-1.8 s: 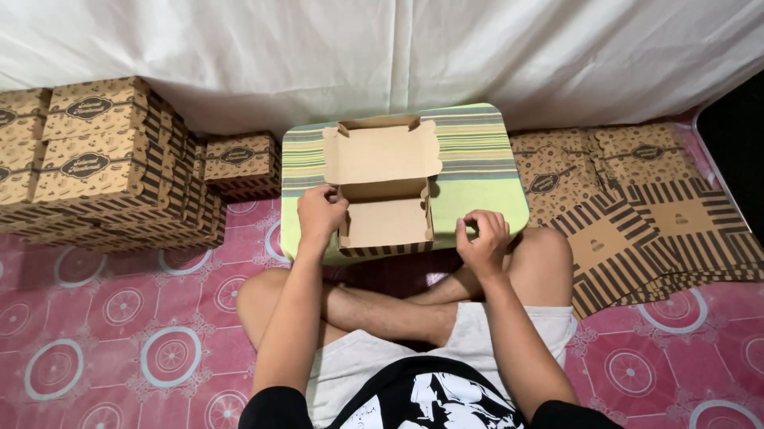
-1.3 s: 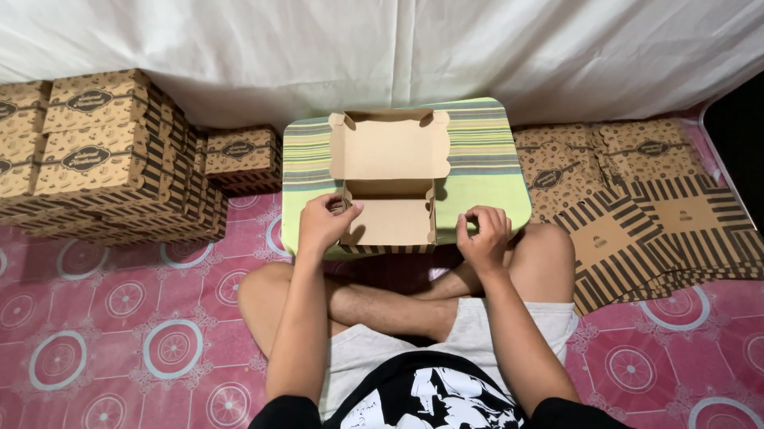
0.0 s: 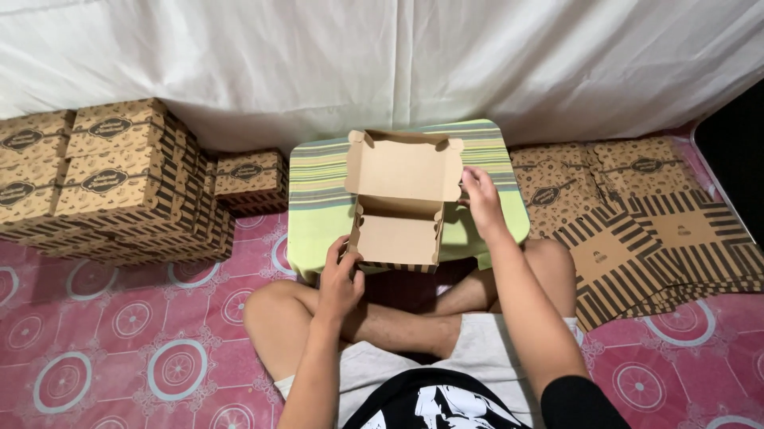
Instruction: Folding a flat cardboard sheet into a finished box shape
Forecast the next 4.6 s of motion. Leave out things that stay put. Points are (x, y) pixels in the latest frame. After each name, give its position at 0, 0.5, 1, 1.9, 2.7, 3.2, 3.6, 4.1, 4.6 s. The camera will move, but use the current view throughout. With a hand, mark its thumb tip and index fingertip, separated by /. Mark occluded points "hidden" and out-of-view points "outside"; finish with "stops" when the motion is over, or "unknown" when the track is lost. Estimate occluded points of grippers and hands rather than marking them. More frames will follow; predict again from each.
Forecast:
brown patterned cardboard box: (402, 203) (391, 199) (379, 228) (377, 233) (381, 236) (379, 231) (381, 217) (382, 217) (403, 208)
left hand: (356, 269)/(360, 260) (384, 252)/(373, 237) (388, 231)/(398, 228) (400, 242)/(395, 234) (414, 241)/(411, 238) (412, 245)/(407, 247) (406, 242)/(408, 241) (421, 250)/(421, 243) (376, 226)/(348, 211)
right hand: (463, 173)/(467, 166) (440, 164)/(442, 160) (404, 221)/(401, 215) (402, 235)/(400, 230) (416, 247)/(415, 239) (410, 244)/(414, 240) (408, 244)/(410, 234) (411, 247)/(415, 225) (456, 211)/(453, 192)

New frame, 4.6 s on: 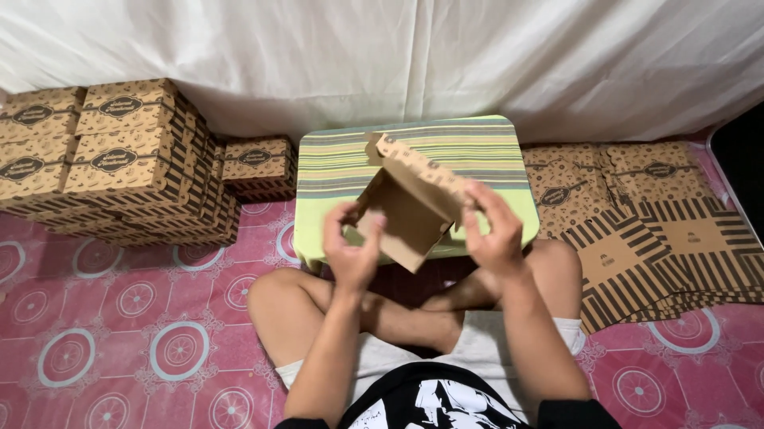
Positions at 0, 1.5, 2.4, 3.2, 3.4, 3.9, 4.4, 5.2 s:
brown patterned cardboard box: (413, 200) (451, 231) (454, 235) stops
left hand: (385, 218)/(358, 201) (403, 228)/(400, 223) (402, 232)/(401, 230) (403, 235)/(399, 232) (407, 236)/(405, 234) (403, 233)/(403, 232) (402, 236)/(403, 229) (400, 239)/(397, 237)
right hand: (466, 206)/(464, 187) (408, 230)/(409, 229) (411, 238)/(412, 236) (412, 240)/(412, 239) (413, 240)/(412, 240) (412, 239)/(412, 239) (412, 237)/(415, 238) (408, 246)/(412, 246)

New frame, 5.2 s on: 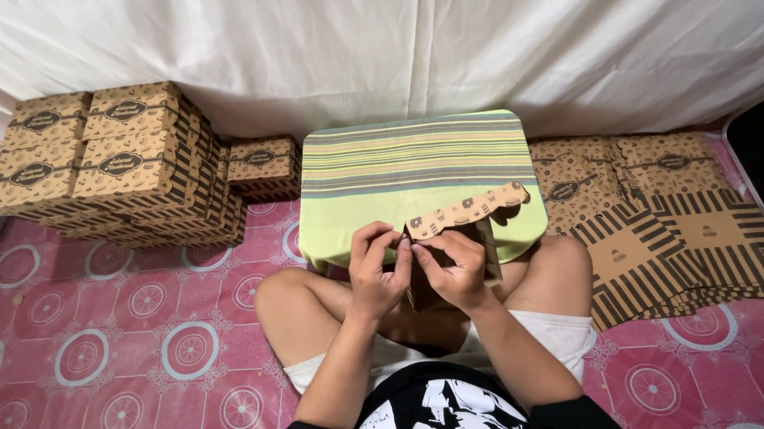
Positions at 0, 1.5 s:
left hand: (405, 238)/(401, 236) (418, 242)/(417, 235)

